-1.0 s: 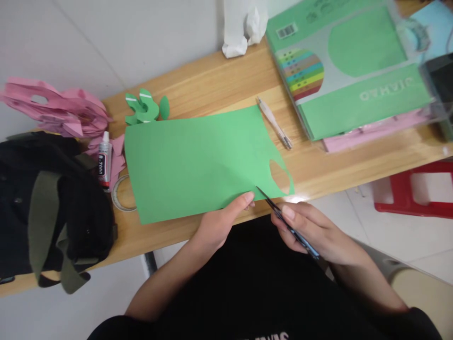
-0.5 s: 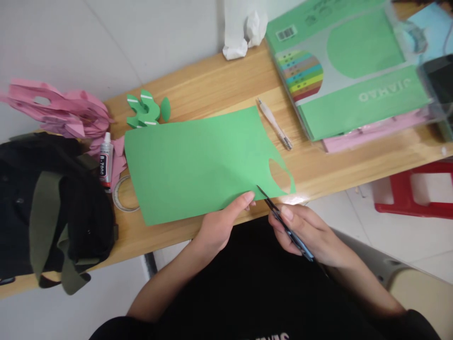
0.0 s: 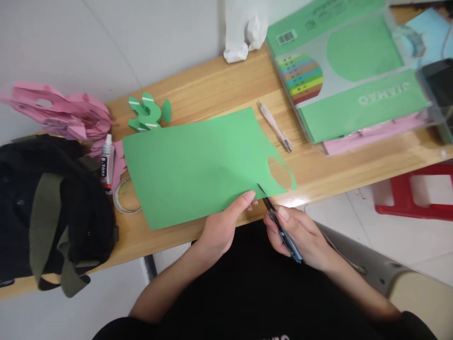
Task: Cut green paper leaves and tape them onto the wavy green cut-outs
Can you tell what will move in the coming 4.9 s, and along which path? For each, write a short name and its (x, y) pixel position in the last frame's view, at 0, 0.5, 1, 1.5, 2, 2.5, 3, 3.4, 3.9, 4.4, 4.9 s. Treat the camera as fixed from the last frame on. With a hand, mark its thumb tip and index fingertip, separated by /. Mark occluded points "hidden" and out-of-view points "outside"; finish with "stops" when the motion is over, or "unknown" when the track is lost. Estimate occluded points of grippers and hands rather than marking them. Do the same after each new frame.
green paper sheet: (203, 167) (201, 169) (202, 169) (197, 173) (196, 176) (195, 180) (201, 175) (212, 157) (209, 157) (200, 180) (192, 189)
blue thread snips: (281, 227) (279, 224) (275, 222) (280, 220) (276, 219) (271, 217) (271, 217) (277, 220) (274, 219) (268, 216) (268, 214)
left hand: (255, 192)/(250, 199) (254, 194)/(249, 195) (256, 192)/(251, 192) (233, 197)/(232, 223) (232, 201)/(233, 227) (232, 203)/(235, 229) (235, 203)/(242, 224) (239, 204)/(252, 225) (238, 206)/(253, 228) (237, 205)/(250, 229) (236, 205)/(246, 229)
right hand: (277, 209)/(276, 236) (274, 203)/(271, 229) (272, 203)/(266, 227) (277, 198)/(272, 224) (272, 196)/(268, 223) (268, 194)/(261, 220) (267, 193)/(259, 218) (273, 197)/(266, 222) (273, 198)/(265, 221) (269, 194)/(259, 218) (268, 192)/(256, 215)

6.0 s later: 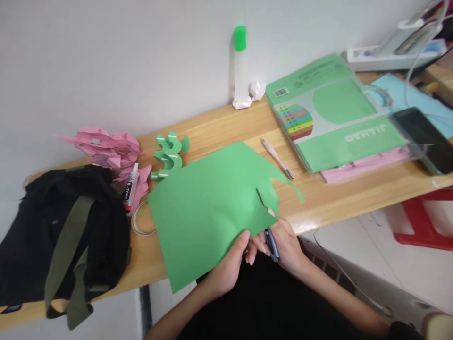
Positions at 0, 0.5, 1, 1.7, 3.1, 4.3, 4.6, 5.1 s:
green paper sheet: (210, 210) (211, 214) (209, 214) (209, 232) (244, 173) (255, 175) (254, 175) (260, 177)
blue thread snips: (270, 235) (267, 239) (262, 245) hidden (304, 243) (299, 232) (299, 233) (299, 236)
left hand: (246, 229)/(256, 258) (245, 233)/(249, 272) (247, 232)/(271, 249) (256, 271)/(265, 302) (269, 207)/(256, 187) (271, 217)/(259, 198) (272, 218)/(261, 199) (271, 220)/(262, 203)
right hand: (269, 212)/(262, 248) (263, 213)/(260, 237) (259, 221)/(248, 226) unknown

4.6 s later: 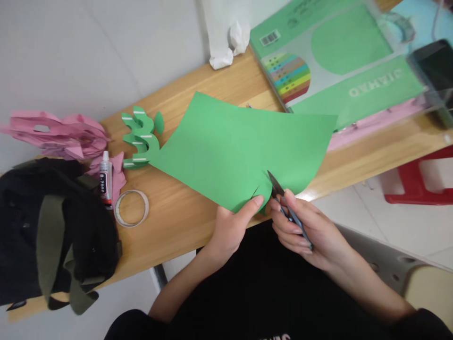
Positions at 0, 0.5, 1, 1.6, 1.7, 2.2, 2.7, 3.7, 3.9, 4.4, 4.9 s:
green paper sheet: (239, 151) (245, 152) (257, 159) (258, 174) (252, 174) (246, 178) (232, 164) (235, 168) (234, 168) (239, 169) (245, 176)
blue thread snips: (290, 212) (289, 214) (294, 222) (295, 230) (296, 233) (293, 236) (354, 264) (299, 236) stops
left hand: (261, 197)/(249, 177) (260, 199)/(251, 182) (259, 210)/(253, 187) (257, 221)/(254, 194) (254, 225)/(254, 196) (250, 232)/(252, 199) (245, 222)/(240, 183) (253, 240)/(256, 217) (250, 238)/(254, 214) (249, 239)/(256, 212) (248, 243)/(248, 237)
right hand: (282, 190)/(276, 212) (282, 193)/(280, 217) (287, 207)/(287, 229) (290, 221)/(300, 247) (289, 224)/(305, 251) (284, 229)/(297, 252) (323, 233)/(323, 267) (290, 226)/(299, 260) (289, 227)/(300, 259) (289, 230)/(303, 260) (294, 232)/(310, 263)

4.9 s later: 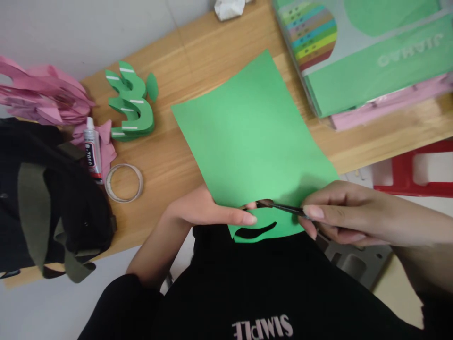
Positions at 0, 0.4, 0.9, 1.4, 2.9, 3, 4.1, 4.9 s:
green paper sheet: (252, 149) (256, 170) (223, 185) (219, 129) (221, 110) stops
blue thread snips: (304, 213) (362, 157) (281, 165) (240, 115) (233, 112) stops
wavy green cut-out: (134, 117) (134, 117) (134, 117) (134, 117) (137, 123) (137, 121) (188, 186) (179, 188)
wavy green cut-out: (127, 84) (127, 84) (127, 84) (127, 84) (132, 91) (131, 92) (216, 169) (212, 174)
green paper leaf: (260, 216) (228, 203) (166, 221) (132, 146) hidden hidden hidden (144, 148)
left hand: (251, 220)/(251, 213) (235, 210)/(230, 203) (171, 219)/(170, 226) (136, 146)/(132, 133) (144, 138)/(120, 101) (142, 139)/(120, 103) (203, 210)/(185, 188) (154, 164)/(152, 145)
right hand: (302, 208)/(313, 240) (358, 145)/(349, 182) (262, 177)/(281, 172) (237, 130)/(233, 107) (138, 106)/(150, 107) (140, 107)/(149, 107) (222, 175)/(232, 167) (146, 73)/(145, 69)

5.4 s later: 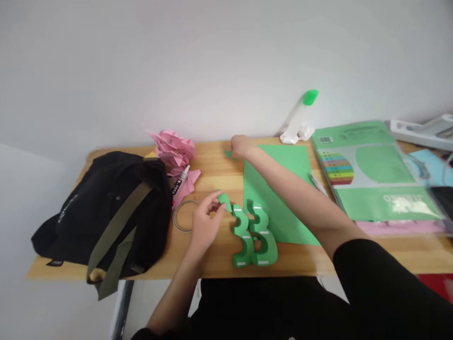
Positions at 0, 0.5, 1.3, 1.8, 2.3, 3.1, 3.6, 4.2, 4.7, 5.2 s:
green paper leaf: (229, 154) (229, 154) hidden hidden (229, 153) (230, 151) (255, 166) (258, 197) (258, 198) (254, 198)
green paper leaf: (224, 201) (234, 198) stops
left hand: (224, 205)/(224, 192) (236, 204)/(232, 193) (236, 205)/(232, 188) (234, 205)/(234, 202) (234, 206)/(236, 208) (234, 207)/(237, 202) (234, 207)/(235, 195) (234, 207)/(235, 207) (234, 207)/(236, 206) (233, 208)/(229, 196)

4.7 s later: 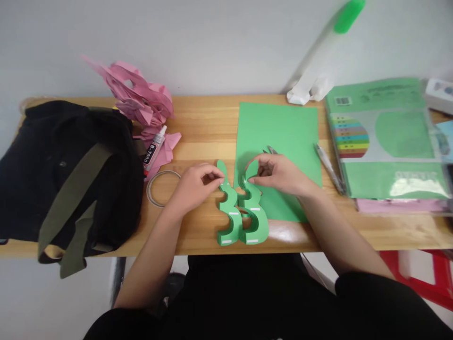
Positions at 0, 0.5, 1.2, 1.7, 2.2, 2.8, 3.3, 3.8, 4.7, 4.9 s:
wavy green cut-out: (230, 214) (230, 214) (230, 214) (230, 214) (231, 215) (229, 226) (234, 258) (263, 290) (271, 295) (264, 291)
green paper leaf: (222, 170) (222, 170) (222, 171) (224, 171) (223, 173) (221, 178) (229, 186) (275, 223) (276, 239) (268, 234)
left hand: (222, 180)/(224, 179) (220, 181)/(216, 167) (223, 183)/(224, 180) (224, 184)/(220, 182) (223, 186)/(220, 183) (230, 199)/(222, 181) (242, 226)/(215, 176) (296, 275)/(261, 197) (291, 245)/(267, 224) (289, 247)/(265, 236)
right hand: (247, 182)/(252, 174) (246, 182)/(243, 165) (246, 183)/(242, 160) (256, 172)/(251, 155) (260, 162)/(256, 154) (243, 180)/(238, 172) (234, 229)/(237, 192) (278, 285)/(277, 229) (289, 298)/(289, 222) (301, 297)/(291, 218)

